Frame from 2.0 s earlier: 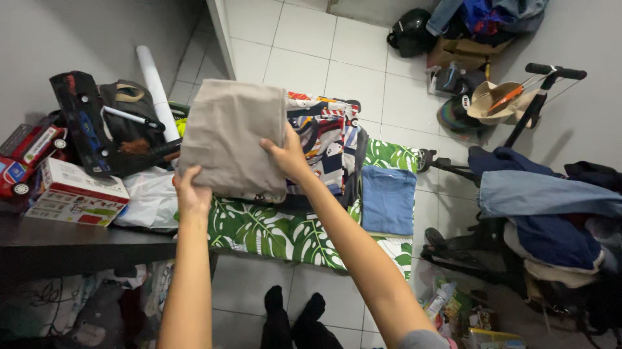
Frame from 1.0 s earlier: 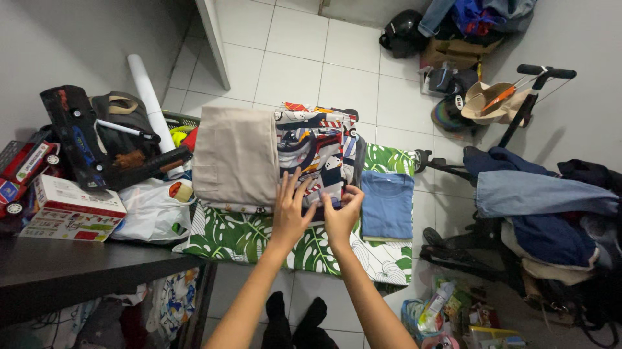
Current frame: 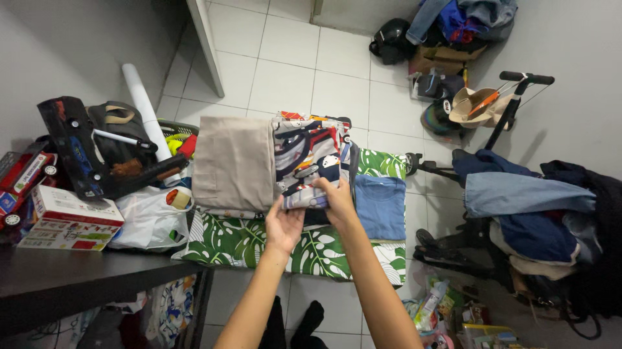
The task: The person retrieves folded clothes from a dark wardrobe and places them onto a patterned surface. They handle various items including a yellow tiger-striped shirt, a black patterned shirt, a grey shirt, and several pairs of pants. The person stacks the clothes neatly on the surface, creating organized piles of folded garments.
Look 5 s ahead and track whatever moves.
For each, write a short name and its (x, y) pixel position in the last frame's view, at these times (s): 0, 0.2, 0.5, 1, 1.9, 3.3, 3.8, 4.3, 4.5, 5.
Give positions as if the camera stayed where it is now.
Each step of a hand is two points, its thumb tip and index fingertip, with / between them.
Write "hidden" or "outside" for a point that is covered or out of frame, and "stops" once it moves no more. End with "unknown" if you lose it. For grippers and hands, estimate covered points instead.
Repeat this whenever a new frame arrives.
vehicle-print shirt with navy collar: (309, 167) (312, 170) (317, 189) (311, 195) (389, 200) (386, 194) (386, 229) stops
vehicle-print pants: (311, 117) (311, 117) (311, 117) (311, 117) (311, 117) (311, 117) (311, 117) (311, 117) (311, 117) (301, 196)
left hand: (281, 199)/(288, 195) (271, 194)/(284, 190) (296, 197)/(296, 186) (303, 209)/(297, 183) (374, 214)/(368, 194) (375, 217)/(374, 196) (379, 208)/(384, 196) (332, 208)/(331, 190) (311, 214)/(310, 196) (281, 216)/(276, 203)
right hand: (316, 182)/(318, 178) (334, 185)/(337, 182) (342, 194)/(340, 186) (332, 197)/(329, 175) (406, 203)/(408, 185) (401, 201)/(416, 194) (391, 182)/(398, 176) (350, 189)/(354, 181) (332, 192)/(337, 189) (314, 205)/(339, 197)

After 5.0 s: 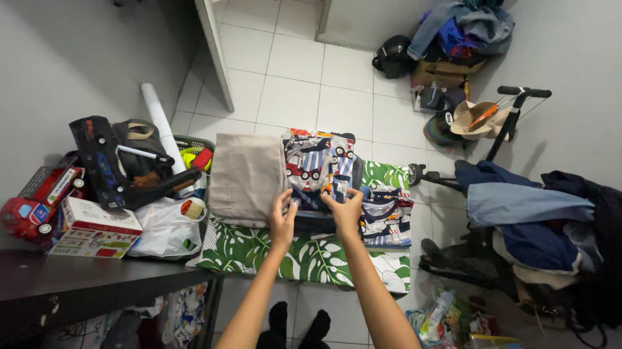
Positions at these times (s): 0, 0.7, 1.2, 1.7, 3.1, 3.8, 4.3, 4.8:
vehicle-print pants: (318, 171) (326, 181) (282, 157) (265, 172) (258, 166) stops
black Barcelona jersey: hidden hidden (336, 175) (336, 175) (323, 169) (326, 173) (333, 184) (351, 182)
left hand: (294, 205)/(289, 193) (287, 186)/(303, 182) (251, 160)/(254, 154) (231, 191)/(223, 183) (288, 200)/(293, 197) (295, 202)/(310, 209) (320, 194)/(316, 183) (343, 193)/(335, 172)
right hand: (324, 196)/(347, 191) (349, 185)/(353, 177) (310, 176)/(314, 145) (285, 185)/(294, 165) (334, 200)/(355, 194) (340, 191)/(343, 189) (356, 205)/(352, 191) (377, 190)/(375, 181)

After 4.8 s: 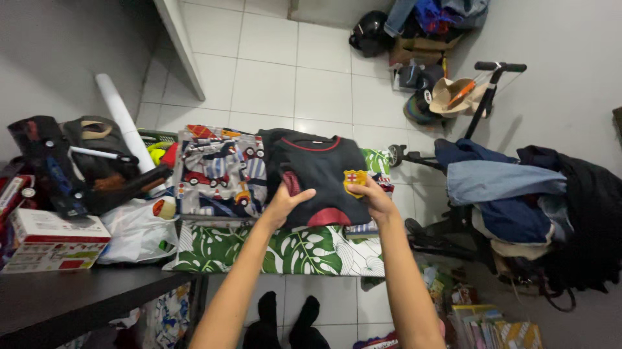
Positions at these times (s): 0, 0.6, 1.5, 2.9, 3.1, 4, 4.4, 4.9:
black Barcelona jersey: (321, 181) (370, 188) (371, 179) (371, 216) stops
folded black shorts: (271, 153) (271, 153) (271, 153) (271, 153) (281, 164) (301, 180) (297, 176) (236, 174)
left hand: (312, 193)/(305, 171) (357, 205)/(350, 187) (358, 205)/(355, 186) (295, 201)/(282, 192) (279, 201)/(269, 200) (282, 190)/(287, 183) (273, 186)/(266, 169) (213, 192)/(195, 170)
right hand: (349, 186)/(347, 177) (391, 195)/(391, 186) (389, 195)/(396, 178) (306, 187)/(313, 182) (295, 196)/(309, 187) (325, 180)/(313, 182) (320, 184)/(315, 175) (257, 185)/(258, 168)

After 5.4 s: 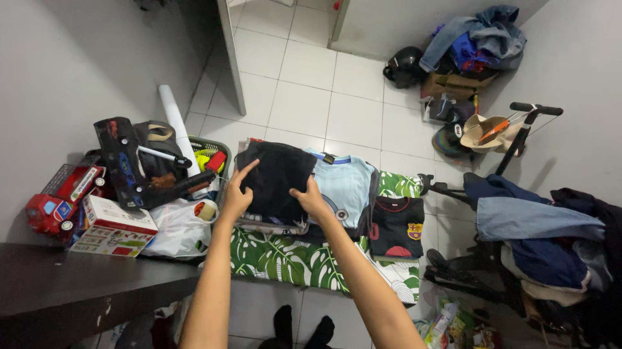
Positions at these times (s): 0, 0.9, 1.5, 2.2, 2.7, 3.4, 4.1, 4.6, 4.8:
pale blue car-print T-shirt: (342, 190) (342, 190) (342, 190) (342, 190) (338, 185) (341, 186) (362, 192) (391, 224) (398, 225)
left hand: (248, 189)/(255, 160) (248, 194)/(242, 167) (257, 197)/(251, 171) (316, 208)/(322, 192) (342, 228)/(344, 207) (349, 220)/(348, 217) (316, 194)/(337, 194) (374, 234)/(367, 211) (382, 237)/(376, 214)
right hand: (289, 191)/(297, 170) (289, 198)/(308, 174) (298, 200)/(316, 181) (347, 205)/(354, 194) (347, 215)/(363, 210) (346, 194)/(347, 194) (388, 204)/(385, 194) (415, 235)/(414, 221) (422, 238)/(421, 223)

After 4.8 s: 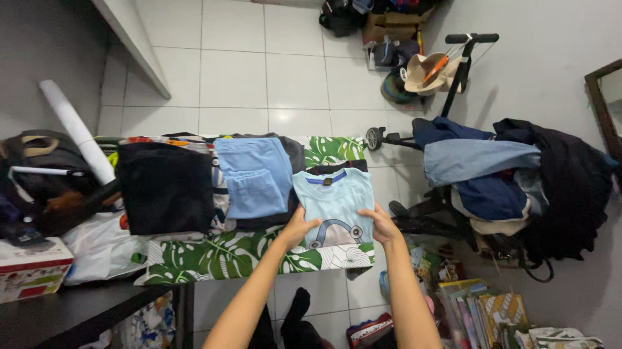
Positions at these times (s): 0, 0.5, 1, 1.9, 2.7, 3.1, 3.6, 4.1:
pale blue car-print T-shirt: (334, 206) (347, 190) (346, 178) (346, 203) stops
folded light blue pants: (254, 177) (254, 177) (254, 177) (254, 177) (262, 185) (263, 187) (268, 184) (199, 189)
left hand: (320, 221)/(312, 198) (335, 201)/(327, 186) (336, 189)/(323, 170) (342, 197)/(336, 176) (264, 220)/(246, 216) (259, 214)/(260, 216) (245, 199)/(251, 191) (178, 194)/(181, 181)
right hand: (360, 213)/(358, 197) (367, 195)/(369, 175) (367, 187)/(370, 168) (341, 188)/(347, 173) (272, 209)/(295, 194) (271, 205)/(276, 201) (285, 186)/(292, 171) (220, 195)/(224, 170)

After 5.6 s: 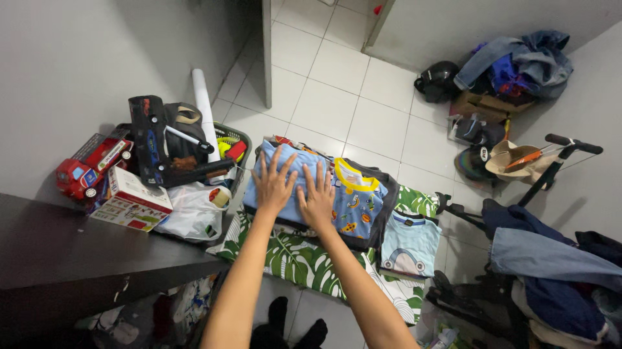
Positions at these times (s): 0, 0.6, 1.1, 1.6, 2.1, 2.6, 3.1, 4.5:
blue printed shirt with yellow collar: (356, 201) (356, 201) (356, 201) (374, 197) (387, 205) (443, 250) (474, 241) (473, 193)
left hand: (297, 174)/(295, 154) (298, 174)/(297, 155) (347, 223)/(355, 212) (340, 227)/(332, 218) (314, 205)/(336, 208) (378, 245)/(375, 227) (398, 250)/(394, 235) (404, 222)/(411, 199)
right hand: (298, 189)/(305, 166) (305, 190)/(314, 170) (364, 222)/(378, 213) (347, 215)/(349, 214) (370, 214)/(371, 205) (414, 250)/(404, 238) (436, 254)/(431, 243) (436, 230)/(444, 225)

